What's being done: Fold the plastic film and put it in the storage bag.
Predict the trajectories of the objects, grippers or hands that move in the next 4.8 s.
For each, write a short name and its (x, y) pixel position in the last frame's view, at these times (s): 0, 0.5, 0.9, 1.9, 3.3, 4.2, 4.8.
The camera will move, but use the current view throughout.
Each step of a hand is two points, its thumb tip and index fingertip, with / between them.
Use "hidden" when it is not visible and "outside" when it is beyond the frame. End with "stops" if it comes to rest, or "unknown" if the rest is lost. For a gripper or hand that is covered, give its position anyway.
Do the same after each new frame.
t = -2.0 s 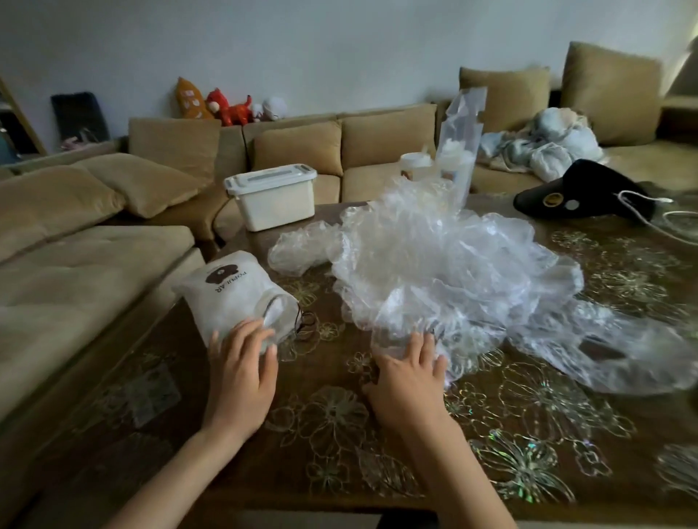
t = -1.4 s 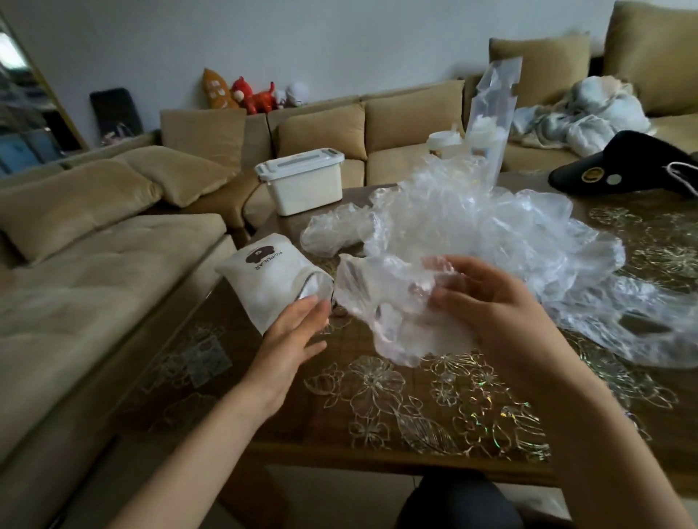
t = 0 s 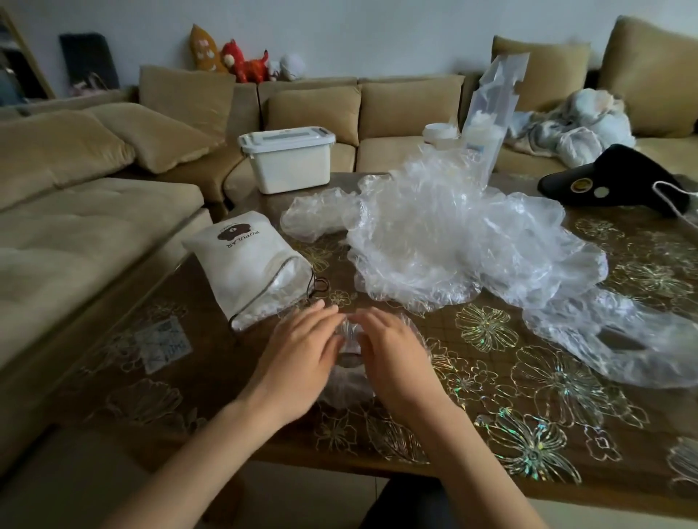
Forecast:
clear elastic plastic film cover: (349, 358) (342, 355) (340, 360) (342, 361) (341, 353) (335, 361) (355, 359)
left hand: (338, 328)/(345, 298) (298, 346)/(304, 315) (300, 397)/(307, 388) (276, 348)/(288, 364) (322, 312)/(329, 292) (314, 321)/(316, 311) (353, 347)/(355, 346)
right hand: (358, 334)/(348, 314) (394, 322)/(386, 303) (365, 394)/(373, 365) (396, 380)/(405, 381) (397, 308)/(385, 314) (360, 337)/(362, 321) (428, 323)/(411, 317)

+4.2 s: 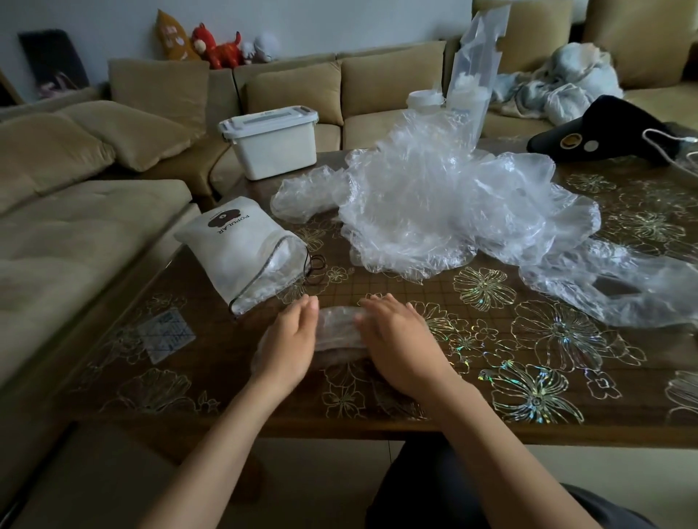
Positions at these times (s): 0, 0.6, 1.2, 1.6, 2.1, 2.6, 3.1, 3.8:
clear elastic plastic film cover: (338, 333) (356, 330) (353, 264) (367, 257) (366, 273) (354, 262) (365, 263) (359, 266)
left hand: (314, 296)/(316, 288) (356, 319)/(358, 319) (351, 241)/(348, 236) (371, 272)/(387, 281) (365, 285)/(384, 288) (343, 286)/(369, 283) (375, 287)/(381, 285) (351, 284)/(368, 277)
right hand: (361, 307)/(362, 293) (427, 289)/(410, 284) (346, 314)/(345, 299) (358, 276)/(365, 276) (396, 298)/(357, 257) (364, 293)/(374, 308) (374, 274)/(388, 304) (384, 295)/(373, 270)

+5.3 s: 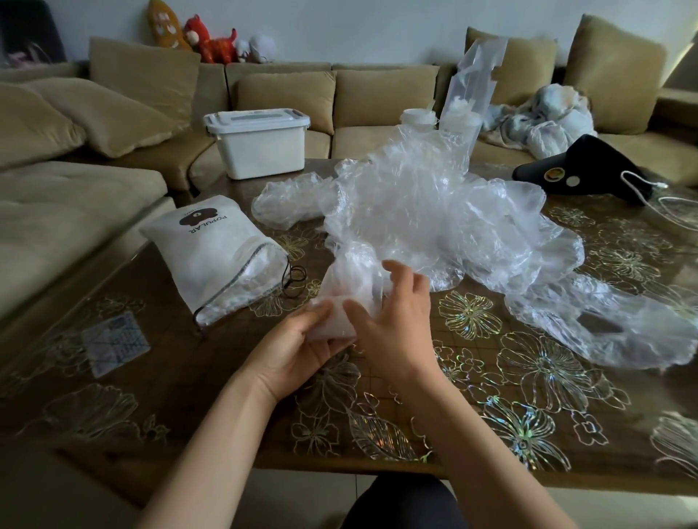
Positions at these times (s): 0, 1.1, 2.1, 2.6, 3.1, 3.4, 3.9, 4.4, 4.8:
white drawstring storage bag with bear logo: (217, 257) (217, 257) (217, 257) (217, 257) (208, 254) (207, 246) (194, 256) (211, 262) (211, 262)
clear elastic plastic film cover: (349, 292) (363, 306) (348, 310) (279, 297) (228, 297) (228, 287) hidden hidden hidden
left hand: (340, 296)/(356, 292) (342, 319)/(347, 305) (351, 307)/(338, 287) (230, 312)/(234, 293) (206, 316)/(198, 273) (197, 312)/(192, 269) (212, 323)/(221, 302) (335, 313)/(343, 303) (330, 295)/(334, 298)
right hand: (346, 300)/(375, 264) (378, 305)/(362, 307) (374, 299)/(343, 298) (301, 301)/(299, 291) (243, 288)/(227, 293) (236, 285)/(225, 277) (254, 298)/(236, 294) (345, 296)/(341, 258) (358, 279)/(361, 251)

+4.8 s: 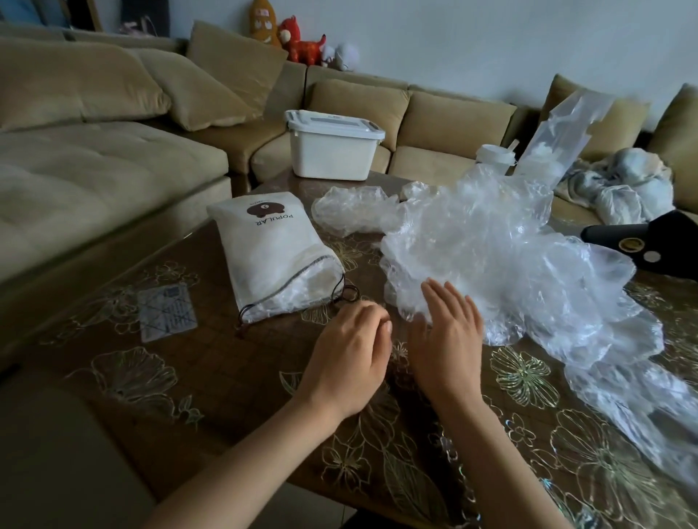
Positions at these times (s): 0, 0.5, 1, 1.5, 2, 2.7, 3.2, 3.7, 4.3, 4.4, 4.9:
clear elastic plastic film cover: hidden (378, 337) (367, 350) (409, 312) (384, 418) (384, 436) (379, 428) (373, 416) (382, 424) (382, 424) (365, 432)
left hand: (390, 322)/(388, 325) (368, 308)/(360, 296) (321, 327)/(312, 301) (370, 342)/(435, 328) (375, 370)/(376, 334) (358, 415)/(353, 366) (323, 358)/(309, 353) (310, 328)/(306, 334) (300, 345)/(311, 316) (323, 332)/(334, 300) (349, 407)/(365, 367)
right hand: (417, 311)/(424, 282) (374, 359)/(348, 351) (447, 351)/(435, 316) (508, 356)/(496, 332) (437, 358)/(446, 384) (403, 357)/(433, 387) (426, 369)/(453, 404) (428, 348)/(442, 378) (466, 380)/(459, 342) (463, 370)/(456, 330) (359, 431)/(365, 369)

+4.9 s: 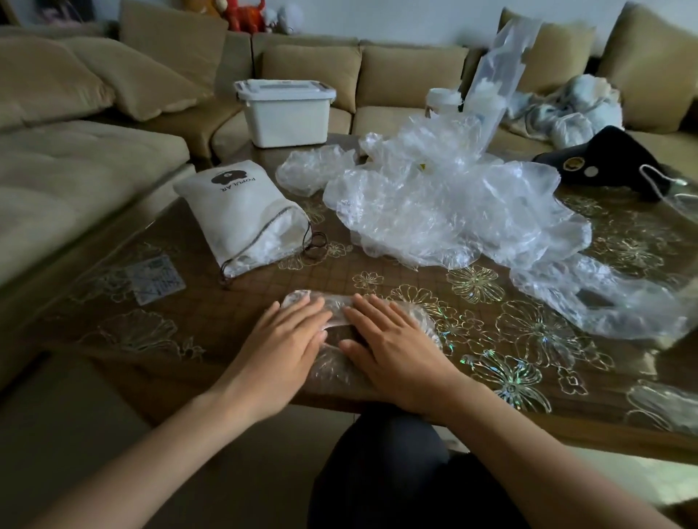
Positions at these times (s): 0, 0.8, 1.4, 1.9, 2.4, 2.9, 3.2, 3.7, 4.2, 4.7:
clear elastic plastic film cover: (344, 338) (353, 322) (352, 308) (352, 313) (343, 312) (339, 312) (362, 322) (381, 283) (372, 350) (385, 353)
left hand: (327, 320)/(339, 291) (301, 335)/(318, 332) (316, 279)/(297, 285) (308, 274)/(286, 294) (336, 298)/(327, 268) (326, 295)/(308, 269) (360, 307)/(372, 295) (387, 261)/(381, 250) (380, 296)/(383, 287) (370, 264)/(379, 288)
right hand: (338, 337)/(340, 293) (388, 342)/(384, 343) (408, 291)/(419, 293) (420, 291)/(435, 300) (342, 327)/(358, 282) (344, 315)/(364, 275) (440, 296)/(434, 270) (436, 254)/(414, 264) (371, 307)/(370, 298) (380, 305)/(382, 297)

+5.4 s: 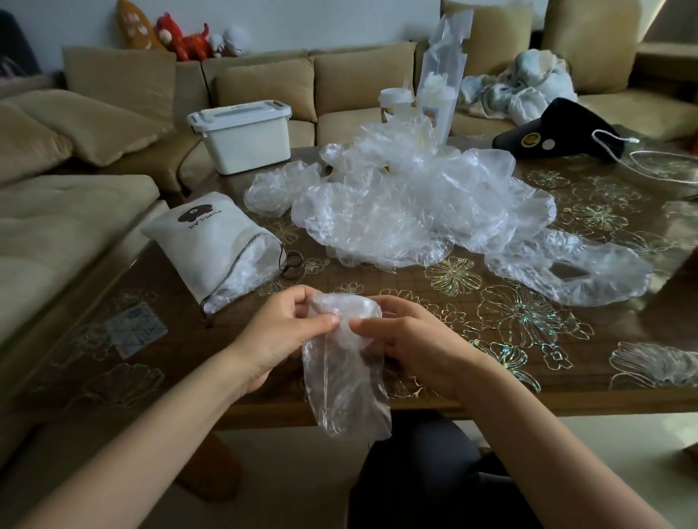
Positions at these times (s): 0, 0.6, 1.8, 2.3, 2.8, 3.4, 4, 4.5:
white drawstring storage bag with bear logo: (216, 249) (216, 249) (216, 249) (216, 249) (216, 249) (209, 240) (230, 245) (231, 269)
clear elastic plastic film cover: (345, 360) (328, 345) (327, 337) (325, 331) (282, 334) (262, 290) (275, 281) hidden
left hand: (339, 320)/(338, 309) (330, 326)/(328, 316) (329, 337)/(326, 315) (294, 306)/(334, 322) (280, 316)/(274, 301) (231, 293)/(235, 285) (244, 289)/(256, 246) (276, 300)/(284, 249)
right hand: (346, 328)/(346, 311) (342, 326)/(340, 312) (336, 352)/(342, 327) (358, 338)/(352, 348) (284, 320)/(292, 298) (270, 289)/(284, 273) (269, 282)/(281, 275) (304, 271)/(297, 274)

